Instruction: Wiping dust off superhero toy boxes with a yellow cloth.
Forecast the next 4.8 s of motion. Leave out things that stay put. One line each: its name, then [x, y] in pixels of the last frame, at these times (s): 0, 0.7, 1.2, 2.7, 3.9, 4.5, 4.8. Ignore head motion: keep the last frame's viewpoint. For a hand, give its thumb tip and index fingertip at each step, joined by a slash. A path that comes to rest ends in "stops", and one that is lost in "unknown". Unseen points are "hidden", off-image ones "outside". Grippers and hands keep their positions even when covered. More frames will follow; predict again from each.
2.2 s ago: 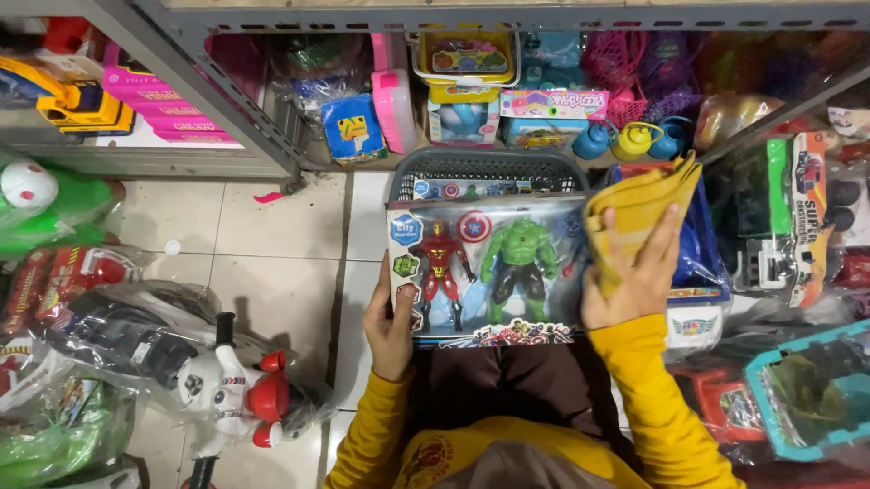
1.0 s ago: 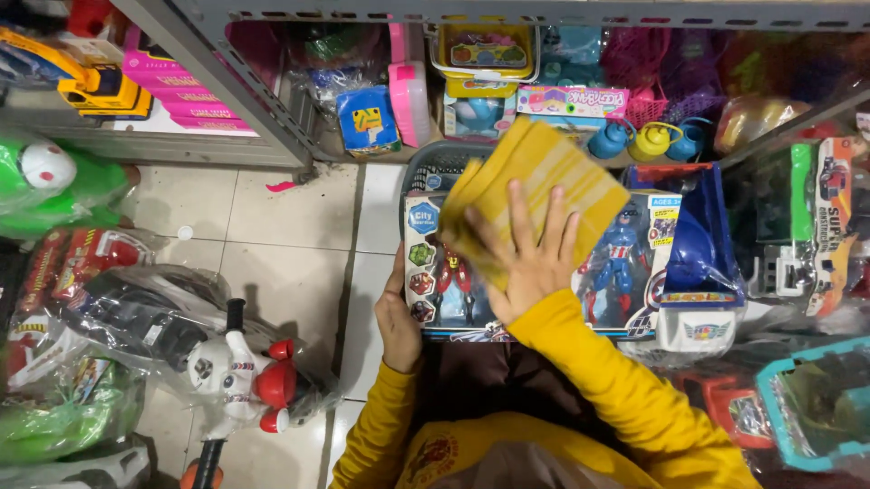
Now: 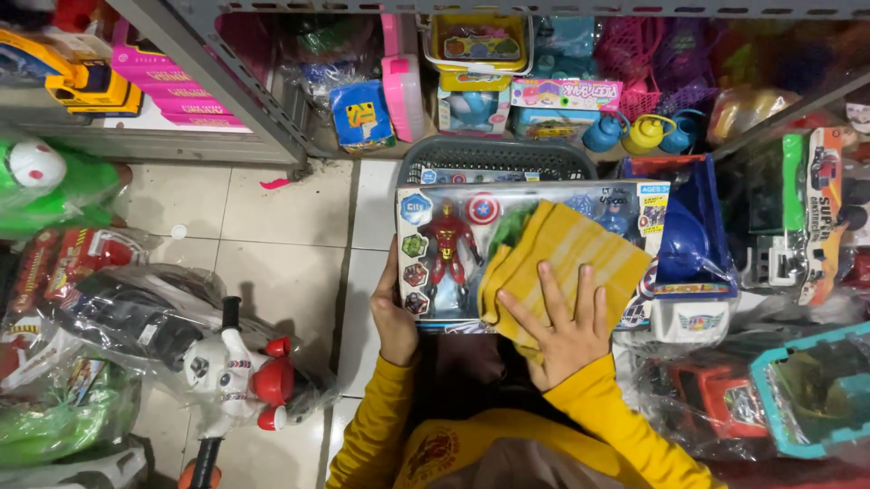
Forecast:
superhero action figure box: [530, 255] [526, 251] [527, 258] [552, 293] [553, 292] [551, 296] [562, 286]
yellow striped cloth: [564, 278] [652, 271] [670, 229] [708, 277] [703, 281] [693, 290] [508, 279]
left hand: [377, 296]/[396, 237] [418, 273]/[398, 240] [420, 274]/[400, 240] [434, 310]/[422, 280] [418, 308]/[414, 281] [421, 308]/[411, 280] [431, 310]/[420, 269]
right hand: [515, 345]/[488, 299] [630, 312]/[644, 269] [637, 264]/[653, 213] [635, 319]/[637, 266] [607, 326]/[604, 270] [610, 344]/[612, 286] [449, 339]/[426, 281]

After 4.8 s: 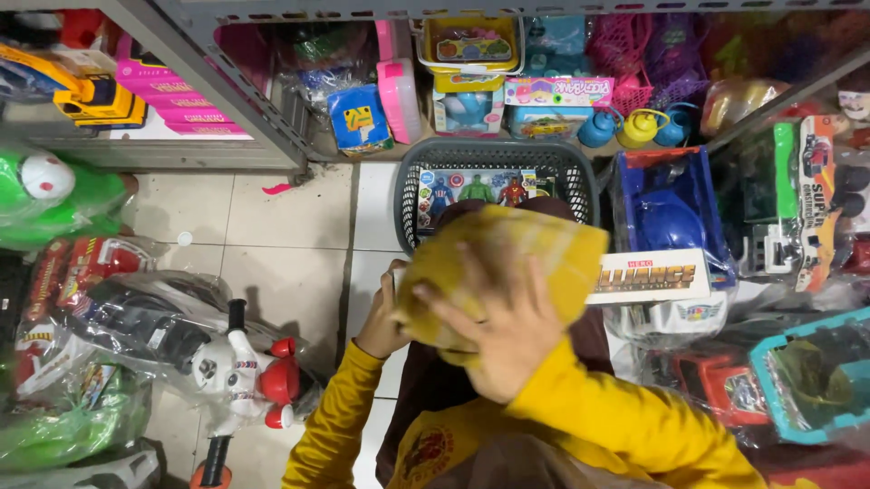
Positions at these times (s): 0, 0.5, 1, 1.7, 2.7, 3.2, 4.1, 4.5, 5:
superhero action figure box: [557, 283] [543, 286] [545, 285] [547, 280] [545, 284] [552, 279] [534, 278] [534, 279] [550, 279]
yellow striped cloth: [499, 276] [667, 272] [675, 276] [450, 283] [689, 268] [491, 275] [628, 280] [633, 282] [458, 279]
left hand: [428, 311]/[416, 270] [416, 306]/[412, 279] [416, 305]/[405, 277] [411, 302]/[410, 267] [413, 309]/[412, 282] [425, 307]/[412, 267] [419, 305]/[393, 261] [420, 306]/[401, 267] [427, 301]/[422, 272]
right hand: [443, 337]/[417, 280] [605, 319]/[606, 263] [582, 345]/[575, 286] [418, 346]/[373, 299] [608, 323]/[616, 262] [439, 330]/[408, 279] [581, 340]/[576, 279] [578, 345]/[573, 283] [426, 325]/[381, 291]

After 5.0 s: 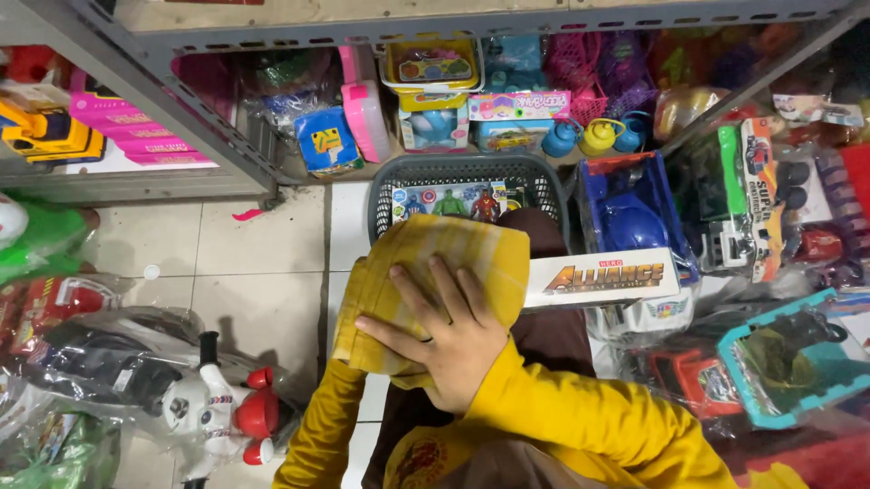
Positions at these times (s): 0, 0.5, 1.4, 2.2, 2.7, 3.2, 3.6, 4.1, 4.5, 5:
superhero action figure box: [527, 285] [516, 288] [549, 276] [568, 254] [590, 267] [596, 263] [573, 272] [535, 240] [543, 272] [531, 303]
yellow striped cloth: [435, 292] [618, 287] [475, 278] [742, 217] [751, 222] [744, 209] [702, 199] [613, 251] [633, 252] [557, 233]
left hand: [409, 315]/[402, 287] [417, 313]/[400, 279] [406, 313]/[386, 267] [446, 224]/[424, 184] [489, 246]/[472, 219] [490, 257]/[474, 223] [544, 395]/[511, 269] [522, 362]/[492, 303] [514, 366]/[498, 322] [499, 379]/[494, 309]
right hand: [407, 339]/[359, 309] [560, 347]/[555, 292] [430, 340]/[398, 297] [746, 269]/[718, 278] [706, 240]/[716, 196] [707, 220]/[708, 179] [694, 222]/[665, 217] [596, 301]/[581, 258] [601, 342]/[601, 256] [592, 361]/[549, 317]

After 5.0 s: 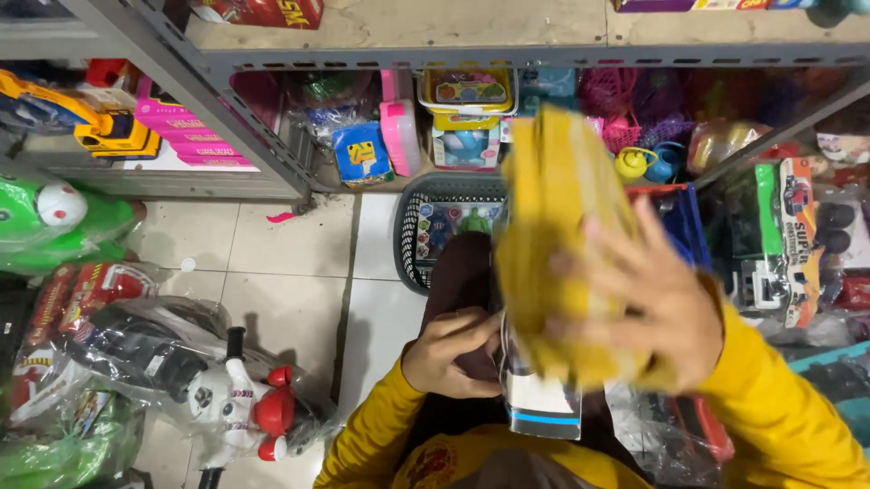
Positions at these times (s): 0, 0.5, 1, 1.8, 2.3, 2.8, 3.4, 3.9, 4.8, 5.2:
superhero action figure box: [544, 312] [547, 312] [548, 277] [554, 313] [557, 279] [555, 293] [551, 303] [552, 300] [552, 297] [550, 288]
yellow striped cloth: [571, 244] [585, 255] [571, 353] [596, 211] [566, 358] [575, 324] [602, 235] [568, 299] [560, 289] [576, 338]
left hand: [507, 385]/[507, 315] [507, 378]/[514, 313] [505, 379]/[507, 318] [509, 379]/[518, 314] [503, 375]/[511, 333] [507, 370]/[514, 314] [505, 376]/[515, 311] [505, 372]/[511, 312] [501, 374]/[507, 322] [496, 377]/[508, 311]
right hand: [597, 370]/[557, 324] [596, 363]/[571, 317] [601, 431]/[567, 437] [618, 327]/[576, 270] [692, 482]/[572, 458] [664, 456]/[567, 397] [666, 351]/[590, 303] [622, 386]/[566, 367] [612, 383]/[555, 368] [597, 386]/[586, 391]

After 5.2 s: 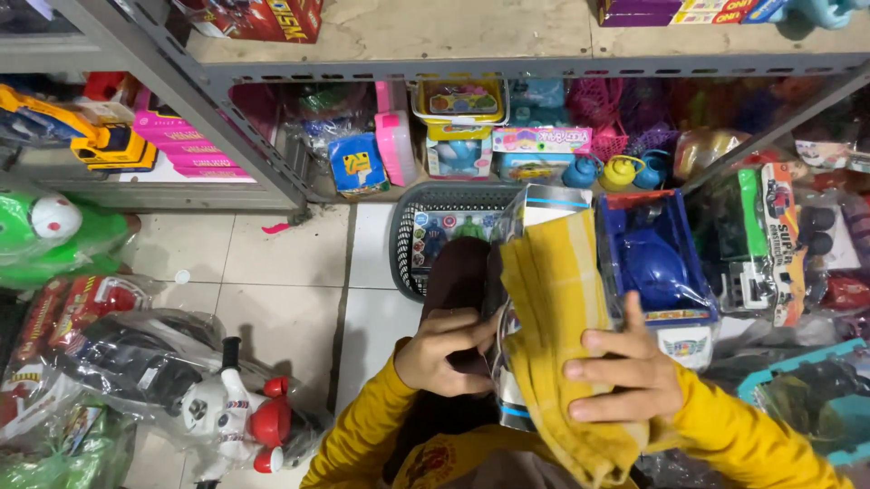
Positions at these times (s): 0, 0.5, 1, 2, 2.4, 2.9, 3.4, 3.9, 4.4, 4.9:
superhero action figure box: [541, 292] [542, 282] [534, 313] [426, 272] [447, 256] [509, 273] [504, 276] [515, 275] [514, 267] [520, 268]
yellow striped cloth: [568, 340] [559, 376] [560, 259] [503, 249] [609, 259] [558, 277] [618, 210] [585, 290] [608, 236] [627, 271]
left hand: [491, 381]/[501, 315] [492, 376]/[500, 316] [493, 379]/[500, 327] [361, 368]/[320, 237] [354, 304]/[325, 234] [415, 284]/[388, 238] [414, 295]/[385, 257] [420, 286]/[393, 246] stops
right hand: [590, 387]/[579, 391] [577, 445]/[566, 449] [577, 374]/[539, 332] [491, 300]/[482, 267] [602, 288]/[608, 250] [526, 332]/[507, 287] [562, 265]/[576, 208] [537, 344]/[530, 301] [545, 286]/[545, 233] [547, 337]/[548, 284]

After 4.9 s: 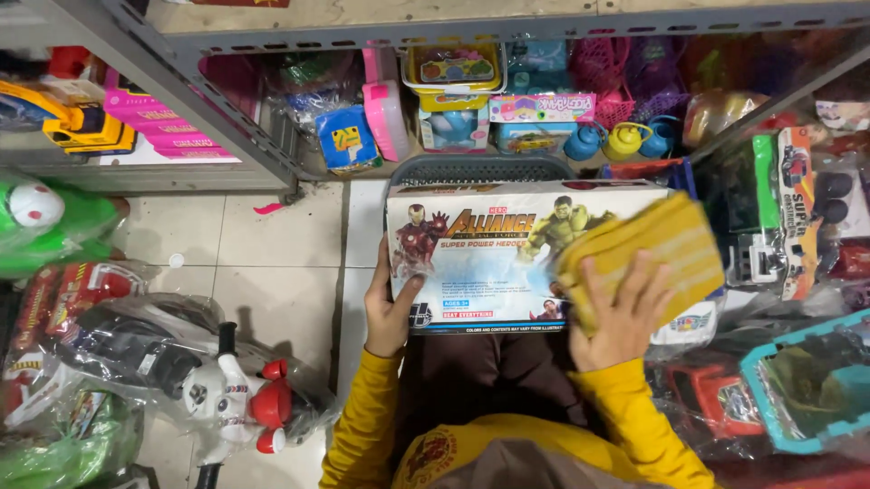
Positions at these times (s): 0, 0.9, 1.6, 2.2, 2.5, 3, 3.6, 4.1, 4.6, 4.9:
yellow striped cloth: [639, 261] [572, 245] [580, 241] [613, 279] [603, 245] [643, 216] [629, 201] [582, 225] [554, 223] [494, 236]
left hand: [419, 279]/[392, 236] [421, 279]/[393, 236] [417, 276]/[392, 235] [421, 275]/[395, 235] [421, 277]/[396, 235] [419, 276]/[395, 235] [412, 277]/[394, 233] [401, 282]/[394, 232] [387, 285]/[391, 236] [378, 292]/[391, 232]
right hand: [552, 330]/[554, 275] [529, 309]/[503, 266] [534, 295]/[520, 247] [566, 339]/[555, 287] [548, 302]/[543, 247] [563, 261]/[581, 206] [550, 253]/[559, 199] [519, 281]/[517, 230] [497, 284]/[486, 235] [463, 306]/[430, 265]

